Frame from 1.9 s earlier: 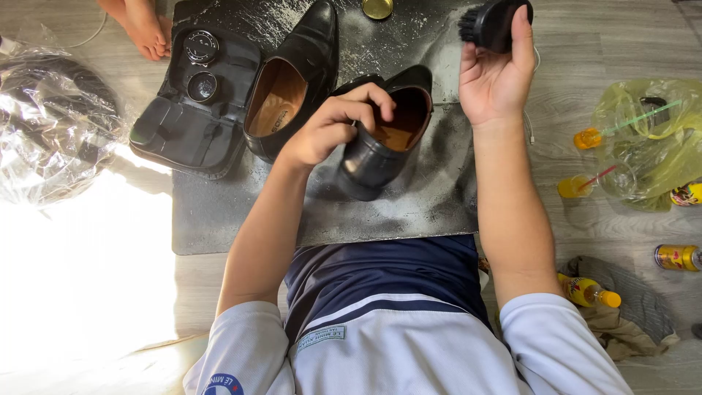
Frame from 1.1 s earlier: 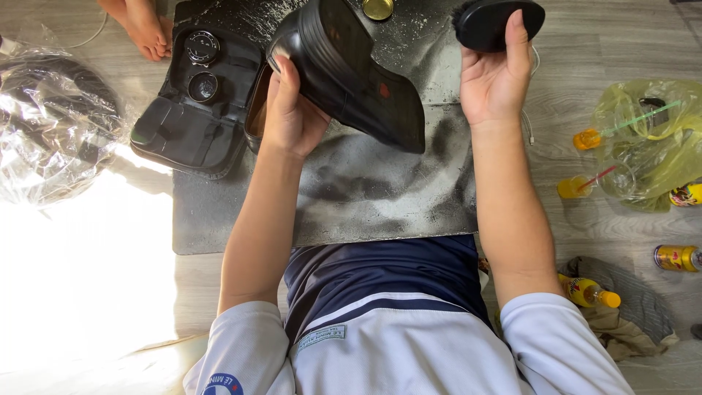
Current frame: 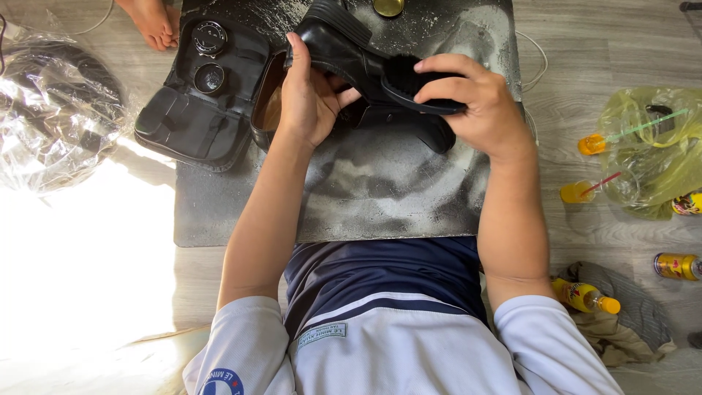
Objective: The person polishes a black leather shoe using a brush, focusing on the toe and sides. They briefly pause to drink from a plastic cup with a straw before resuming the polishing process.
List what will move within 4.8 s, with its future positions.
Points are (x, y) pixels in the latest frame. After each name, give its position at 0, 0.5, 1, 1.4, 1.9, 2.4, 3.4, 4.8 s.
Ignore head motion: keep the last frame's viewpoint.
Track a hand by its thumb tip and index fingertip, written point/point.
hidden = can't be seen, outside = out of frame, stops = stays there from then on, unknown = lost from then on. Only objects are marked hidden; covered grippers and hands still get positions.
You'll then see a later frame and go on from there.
black leather shoe: (367, 70) (373, 70) (378, 69) (388, 72) (392, 71) (385, 79) (383, 168) (384, 164)
black oval shoe brush: (422, 88) (416, 114) (432, 109) (450, 100) (457, 113) (482, 60) (426, 127) (431, 97)
left hand: (290, 32)/(340, 31) (294, 36)/(343, 37) (313, 43)/(338, 49) (374, 91)/(381, 60) (365, 95)/(379, 59) (322, 53)/(345, 48) (385, 83)/(396, 104) (374, 81)/(407, 107)
right hand: (427, 97)/(417, 99) (401, 129)/(406, 109) (416, 120)/(416, 99) (447, 117)/(436, 112) (460, 128)/(453, 120) (506, 52)/(504, 14) (414, 153)/(408, 130) (428, 118)/(419, 99)

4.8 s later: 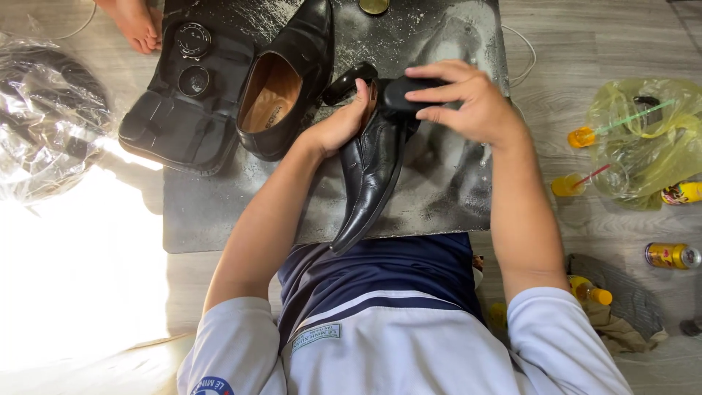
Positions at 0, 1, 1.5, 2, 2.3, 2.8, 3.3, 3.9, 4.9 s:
black leather shoe: (375, 162) (374, 163) (370, 166) (373, 163) (373, 164) (371, 165) (364, 173) (373, 164) (373, 162)
black oval shoe brush: (420, 94) (409, 118) (399, 136) (402, 113) (405, 103) (407, 106) (387, 156) (404, 111) (407, 104)
left hand: (363, 78)/(398, 104) (366, 75)/(393, 115) (367, 75)/(392, 107) (363, 78)/(384, 91) (361, 79)/(392, 103) (354, 75)/(368, 125) (355, 75)/(357, 116) (362, 82)/(383, 109) (358, 68)/(389, 116)
right hand: (418, 115)/(408, 96) (389, 124)/(388, 115) (379, 139)/(381, 138) (399, 92)/(393, 117) (397, 75)/(392, 99) (393, 88)/(394, 104) (368, 152)/(365, 162) (389, 106)/(396, 119) (393, 95)/(392, 100)

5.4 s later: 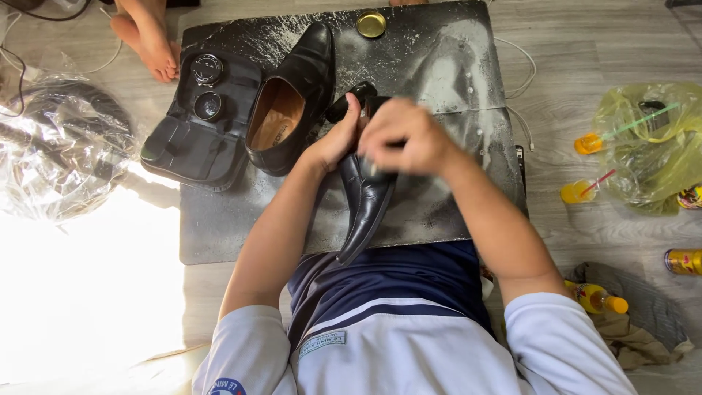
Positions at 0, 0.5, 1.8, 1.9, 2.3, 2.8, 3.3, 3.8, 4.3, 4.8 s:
black oval shoe brush: (386, 154) (392, 127) (395, 133) (381, 193) (385, 193) (401, 115) (386, 157) (392, 124) (396, 121) (383, 171)
left hand: (348, 94)/(366, 143) (340, 90)/(351, 138) (348, 98)/(382, 143) (348, 99)/(379, 143) (349, 100)/(382, 147) (349, 96)/(378, 147) (347, 96)/(363, 147) (363, 93)/(402, 143) (352, 95)/(380, 146) (348, 95)/(361, 144)
right hand: (362, 149)/(366, 160) (385, 109)/(384, 138) (378, 120)/(381, 128) (362, 191)/(362, 192) (364, 198)/(364, 199) (391, 102)/(383, 104) (374, 147)/(366, 157) (382, 110)/(377, 117) (387, 108)/(381, 112) (377, 164)/(364, 172)

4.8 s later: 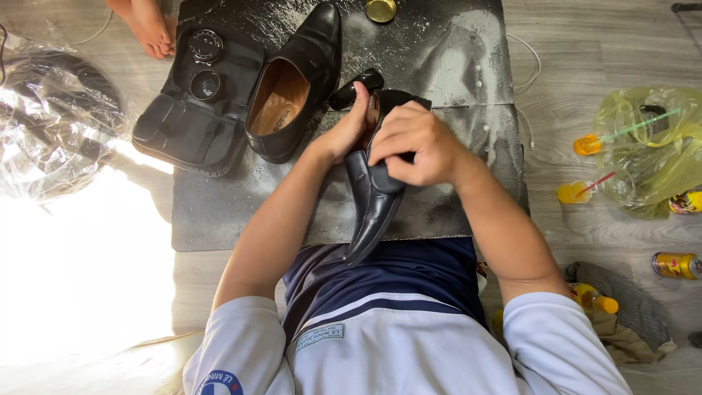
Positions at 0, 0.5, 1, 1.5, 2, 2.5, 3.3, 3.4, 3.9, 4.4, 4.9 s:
black leather shoe: (370, 184) (381, 174) (379, 173) (374, 182) (380, 175) (373, 178) (363, 191) (377, 175) (373, 180) (381, 177) (382, 173)
black oval shoe brush: (393, 165) (410, 119) (410, 118) (399, 153) (422, 90) (402, 150) (390, 194) (402, 130) (398, 150) (407, 122) (417, 98)
left hand: (359, 83)/(369, 135) (361, 83)/(388, 141) (367, 79)/(394, 137) (358, 84)/(378, 134) (363, 85)/(393, 144) (360, 76)/(381, 129) (362, 82)/(373, 132) (373, 75)/(396, 138) (360, 86)/(382, 135) (364, 83)/(385, 134) (368, 80)/(393, 140)
right hand: (387, 156)/(372, 164) (417, 102)/(399, 109) (423, 104)/(397, 106) (396, 137)/(373, 148) (434, 78)/(414, 76) (401, 133)/(382, 141) (385, 172)/(369, 183) (408, 116)/(388, 122) (398, 134)/(378, 142) (410, 105)/(393, 112) (430, 82)/(406, 85)

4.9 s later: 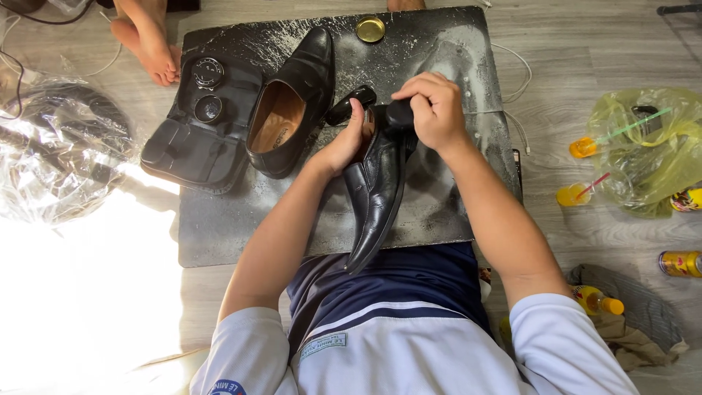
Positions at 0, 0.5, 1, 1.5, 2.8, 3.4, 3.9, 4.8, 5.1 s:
black leather shoe: (376, 183) (373, 184) (367, 194) (374, 187) stops
black oval shoe brush: (406, 111) (386, 134) (385, 170) (394, 130) (399, 122) (389, 153) (400, 125) (384, 135) (389, 117)
right hand: (417, 95)/(395, 99) (395, 114)/(375, 124) (385, 153)/(369, 166) (402, 114)/(380, 117) (407, 107)/(392, 112) (391, 135)/(371, 146) (409, 109)/(392, 112) (388, 117)/(379, 123) (399, 102)/(384, 106)

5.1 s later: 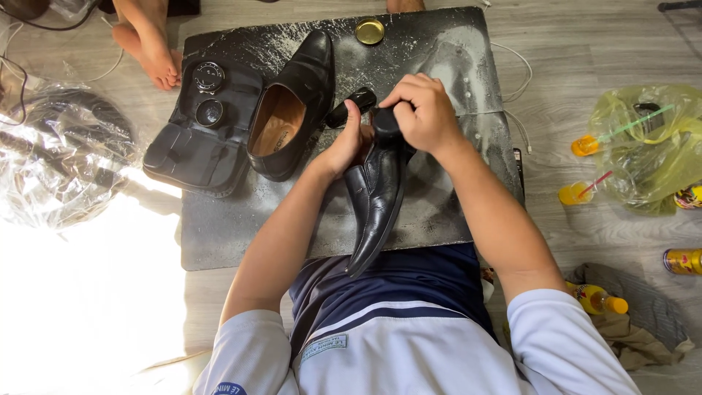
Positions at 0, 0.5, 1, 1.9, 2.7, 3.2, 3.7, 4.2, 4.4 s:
black oval shoe brush: (392, 118) (380, 166) (390, 163) (390, 125) (392, 125) (386, 145) (387, 162) (396, 124) (386, 164)
left hand: (349, 100)/(385, 151) (355, 98)/(375, 148) (356, 102)/(383, 150) (364, 91)/(403, 146) (367, 98)/(403, 150) (361, 100)/(401, 139) (358, 103)/(385, 146) (363, 100)/(393, 149) (357, 103)/(383, 146)
right hand: (402, 104)/(386, 108) (379, 147)/(365, 158) (388, 146)/(373, 159) (401, 112)/(385, 117) (403, 112)/(388, 113) (390, 130)/(376, 137) (386, 145)/(368, 157) (405, 112)/(390, 116) (385, 148)/(376, 157)

